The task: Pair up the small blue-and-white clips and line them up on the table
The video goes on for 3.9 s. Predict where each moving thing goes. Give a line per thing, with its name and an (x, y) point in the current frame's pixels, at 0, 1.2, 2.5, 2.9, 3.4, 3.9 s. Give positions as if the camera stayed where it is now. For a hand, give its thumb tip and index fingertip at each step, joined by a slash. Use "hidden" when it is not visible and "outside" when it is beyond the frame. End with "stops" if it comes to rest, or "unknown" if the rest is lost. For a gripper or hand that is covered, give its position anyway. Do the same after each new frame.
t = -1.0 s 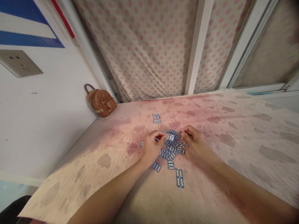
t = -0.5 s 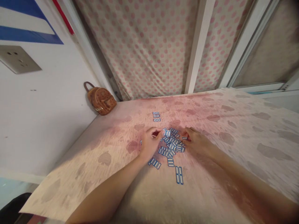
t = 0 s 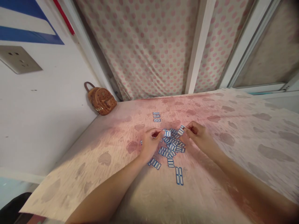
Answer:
stack of blue-and-white clips: (167, 133) (171, 134) (173, 134) (173, 135) (173, 135) (175, 137)
left hand: (164, 131)/(165, 135) (170, 134)/(170, 136) stops
right hand: (184, 130)/(187, 134) (177, 136)/(181, 139) (177, 135)/(179, 138) (177, 135)/(179, 138) (177, 136)/(179, 138) (179, 134)/(180, 136)

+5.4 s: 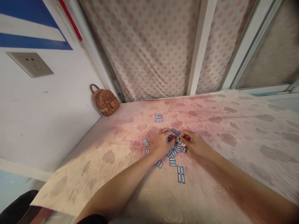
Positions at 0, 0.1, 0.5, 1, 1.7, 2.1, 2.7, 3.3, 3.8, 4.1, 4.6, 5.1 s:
stack of blue-and-white clips: (177, 139) (176, 137) (176, 135) (175, 133) (176, 132) (175, 132) (175, 133) (170, 129) (161, 125) (162, 125) (164, 127) (164, 128)
left hand: (174, 139)/(176, 138) (174, 137)/(176, 137) (175, 134)/(175, 134) (177, 136)/(175, 138) (177, 136)/(176, 137) (175, 135)/(174, 136) (171, 132)/(171, 135) (166, 129)/(166, 131) (159, 125)/(159, 127) (160, 126)/(160, 128) (161, 127)/(161, 129) (161, 128)/(161, 130)
right hand: (180, 139)/(181, 141) (180, 137)/(181, 139) (180, 135)/(180, 138) (179, 136)/(181, 138) (179, 135)/(180, 136) (179, 136)/(179, 140) (178, 136)/(181, 140) (185, 131)/(182, 133) (186, 136)/(181, 138) (185, 135)/(180, 134) (183, 136)/(182, 134) (186, 132)/(186, 135)

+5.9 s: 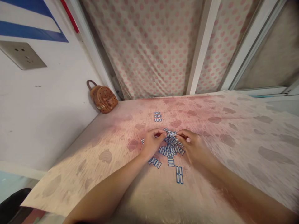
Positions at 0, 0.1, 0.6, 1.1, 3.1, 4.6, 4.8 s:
stack of blue-and-white clips: (171, 134) (172, 135) (173, 136) (174, 137) (168, 131) (167, 130) (166, 128)
left hand: (167, 133)/(168, 135) (168, 134)/(169, 136) (172, 136)/(171, 138) (173, 137)/(173, 140) (164, 131)/(165, 132) (163, 130)/(164, 130) (161, 129)/(162, 129)
right hand: (178, 136)/(176, 139) (177, 137)/(177, 141) (178, 138)/(182, 143) (177, 138)/(182, 143) (181, 133)/(180, 140) (182, 139)/(183, 141) (182, 144)/(185, 144)

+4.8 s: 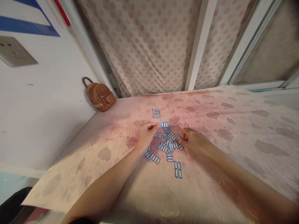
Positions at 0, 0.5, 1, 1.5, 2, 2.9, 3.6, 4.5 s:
stack of blue-and-white clips: (164, 124) (165, 125) (165, 126) (165, 126) (168, 129) (172, 130) (165, 124) (166, 124)
blue-and-white clip: hidden hidden hidden (181, 137) (176, 127) hidden hidden hidden
left hand: (160, 126)/(160, 125) (160, 126)/(161, 126) (161, 127)/(162, 127) (161, 127)/(162, 127) (164, 128)/(165, 130) (169, 130)/(169, 132) (162, 126)/(162, 126) (162, 126)/(162, 126)
right hand: (180, 140)/(183, 139) (179, 139)/(180, 137) (179, 140)/(178, 137) (182, 135)/(177, 135) (180, 128)/(182, 130) (176, 132)/(178, 136) (176, 135)/(177, 135) (178, 134)/(178, 136)

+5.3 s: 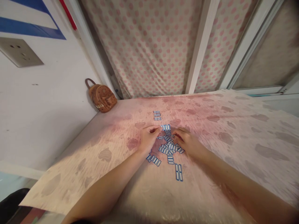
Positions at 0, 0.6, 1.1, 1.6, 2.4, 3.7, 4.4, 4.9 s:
stack of blue-and-white clips: (167, 128) (170, 130) (173, 132) (174, 132) (168, 129) (172, 133) stops
blue-and-white clip: (173, 136) (178, 130) hidden hidden hidden hidden hidden hidden
left hand: (163, 128)/(163, 129) (166, 129)/(166, 131) (170, 133)/(170, 134) (172, 134)/(172, 135) (165, 130)/(165, 131) (169, 134)/(169, 135) stops
right hand: (176, 137)/(172, 137) (176, 132)/(177, 139) (174, 135)/(175, 144) (174, 136)/(174, 143) unknown

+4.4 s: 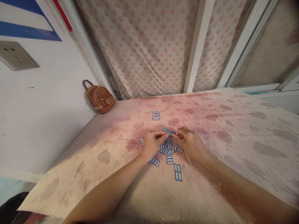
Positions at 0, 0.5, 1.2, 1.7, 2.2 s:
stack of blue-and-white clips: (171, 134) (171, 132) (172, 132) (171, 134) (158, 121)
left hand: (169, 135)/(169, 136) (169, 133)/(168, 134) (169, 132)/(169, 134) (170, 134)/(168, 134) (154, 122)/(154, 122)
right hand: (175, 136)/(180, 141) (173, 136)/(172, 131) (173, 136)/(170, 131) (175, 132)/(177, 138) (180, 129)/(178, 132)

